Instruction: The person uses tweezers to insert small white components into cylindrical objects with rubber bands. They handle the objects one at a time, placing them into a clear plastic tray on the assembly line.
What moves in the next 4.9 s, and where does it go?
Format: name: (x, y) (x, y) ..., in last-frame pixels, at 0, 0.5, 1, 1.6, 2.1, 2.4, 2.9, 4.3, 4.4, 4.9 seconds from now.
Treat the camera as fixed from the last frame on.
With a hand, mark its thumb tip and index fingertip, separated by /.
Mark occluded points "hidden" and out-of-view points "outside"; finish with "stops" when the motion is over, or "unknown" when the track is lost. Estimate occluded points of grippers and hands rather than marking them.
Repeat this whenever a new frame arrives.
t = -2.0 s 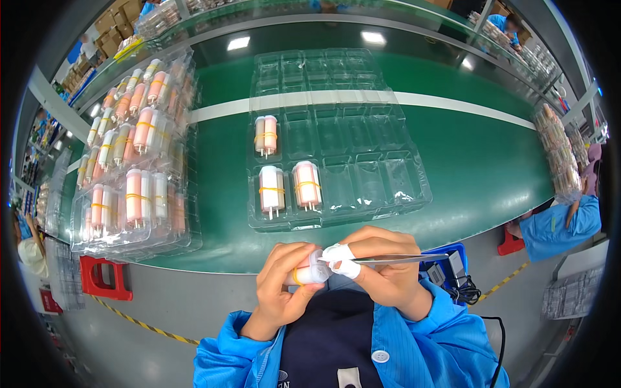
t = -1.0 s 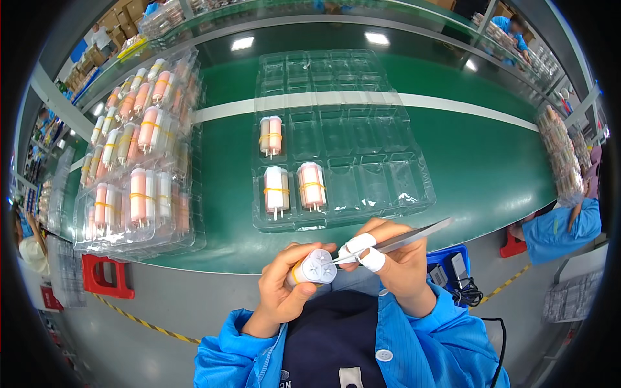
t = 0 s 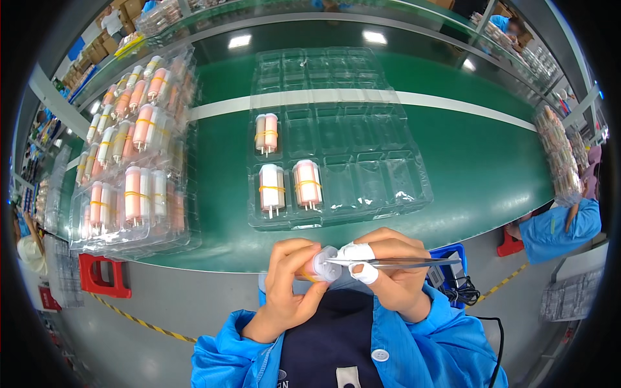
metal tweezers: (393, 262) (391, 261) (390, 258) (389, 255) (388, 255) (383, 247) (390, 239) (393, 251) stops
rubber-banded cylinder bundle: (316, 266) (317, 264) (316, 262) (315, 260) (314, 260) (313, 257) (309, 261) (289, 266) stops
left hand: (329, 276)/(314, 247) (329, 273)/(314, 248) (325, 272)/(314, 246) (327, 271)/(314, 244) (325, 269)/(316, 244) (318, 266)/(316, 242) (328, 275)/(305, 238) (257, 254)/(316, 236) stops
right hand: (350, 272)/(351, 252) (347, 271)/(346, 253) (349, 267)/(345, 251) (347, 264)/(344, 250) (345, 262)/(339, 250) (343, 254)/(335, 245) (356, 249)/(351, 237) (364, 262)/(360, 248) stops

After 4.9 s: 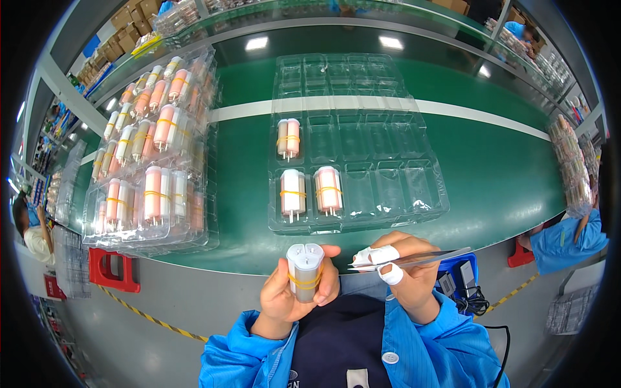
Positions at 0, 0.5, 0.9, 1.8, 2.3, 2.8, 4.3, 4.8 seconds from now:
rubber-banded cylinder bundle: (305, 272) (322, 265) (331, 268) (334, 268) (334, 267) (334, 268) (318, 271) (317, 272)
left hand: (274, 255)/(335, 244) (318, 278)/(323, 239) (346, 284)/(326, 248) (346, 281)/(332, 247) (345, 281)/(332, 249) (347, 282)/(329, 246) (289, 273)/(329, 237) (283, 266)/(330, 238)
right hand: (379, 272)/(375, 258) (379, 266)/(379, 254) (364, 276)/(366, 260) (360, 273)/(360, 258) (365, 264)/(360, 252) (364, 264)/(363, 251) (380, 261)/(379, 247) (377, 263)/(377, 249)

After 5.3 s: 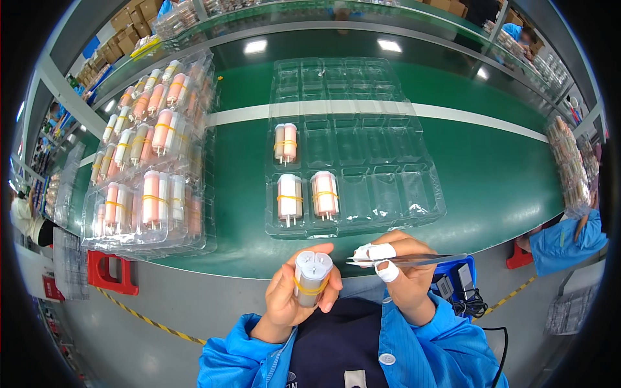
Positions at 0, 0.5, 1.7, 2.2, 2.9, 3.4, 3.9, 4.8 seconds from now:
metal tweezers: (406, 259) (406, 260) (334, 191) (344, 213) (382, 185) (381, 189) (377, 204) (378, 208)
rubber-banded cylinder bundle: (311, 277) (310, 276) (279, 229) (295, 222) (300, 220) (298, 220) (302, 214) (308, 210)
rubber-banded cylinder bundle: (324, 194) (324, 194) (319, 198) (324, 200) (330, 198) (330, 198) (335, 200) (342, 198)
left hand: (277, 263)/(326, 242) (277, 261)/(320, 241) (290, 250)/(266, 198) (308, 239)/(280, 197) (325, 237)/(284, 198) (324, 234)/(284, 196) (324, 231)/(292, 190) (320, 236)/(293, 188)
right hand: (374, 267)/(373, 254) (376, 265)/(375, 252) (328, 220)/(337, 178) (337, 226)/(343, 181) (342, 224)/(349, 191) (339, 231)/(349, 196) (332, 234)/(358, 198) (333, 230)/(366, 199)

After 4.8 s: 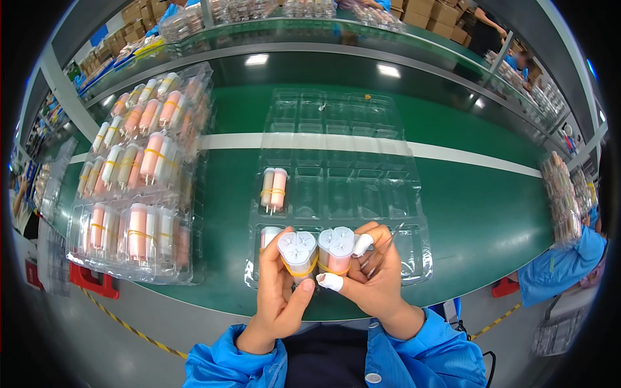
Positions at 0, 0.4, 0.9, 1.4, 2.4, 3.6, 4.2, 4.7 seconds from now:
left hand: (310, 281)/(285, 231) (314, 282)/(287, 232) (312, 282)/(286, 233) (303, 283)/(284, 236) (311, 285)/(285, 240) (300, 288)/(281, 248) (312, 289)/(279, 241) (319, 289)/(280, 241)

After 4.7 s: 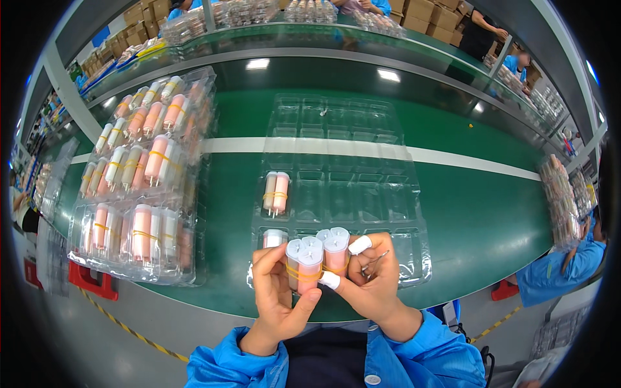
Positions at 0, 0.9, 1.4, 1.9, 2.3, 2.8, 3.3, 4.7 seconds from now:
rubber-banded cylinder bundle: (305, 263) (306, 263) (307, 264) (308, 265) (308, 268) (311, 269) (308, 276) (289, 274)
left hand: (321, 291)/(283, 243) (324, 289)/(285, 244) (325, 288)/(286, 247) (327, 287)/(288, 249) (325, 285)/(291, 250) (322, 283)/(296, 254) (322, 280)/(297, 260) (308, 277)/(287, 250)

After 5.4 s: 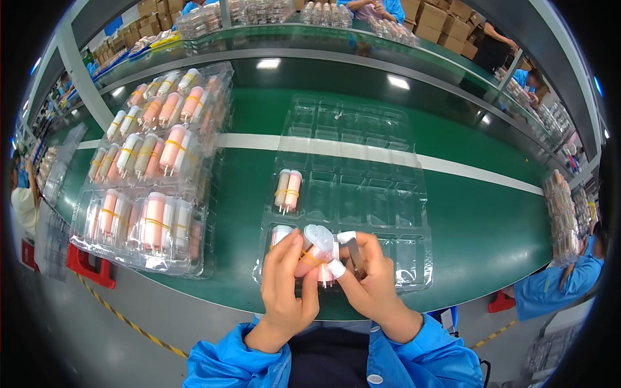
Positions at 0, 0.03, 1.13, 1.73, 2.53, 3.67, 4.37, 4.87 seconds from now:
metal tweezers: (355, 256) (356, 255) (465, 252) (465, 239) (466, 252) (456, 254) (457, 261) (463, 255)
rubber-banded cylinder bundle: (312, 249) (311, 248) (359, 259) stops
rubber-banded cylinder bundle: (159, 221) (159, 221) (159, 221) (159, 221) (146, 228) hidden hidden (226, 273)
left hand: (312, 268)/(296, 238) (312, 267)/(296, 237) (347, 285)/(346, 264) (216, 255)/(216, 244) (151, 241)/(130, 219) unknown
right hand: (330, 265)/(347, 239) (329, 265)/(347, 238) (460, 237)/(453, 238) (456, 233)/(459, 226) (454, 245)/(456, 240) (444, 248)/(448, 242) (441, 257)/(445, 251) (451, 249)/(454, 245)

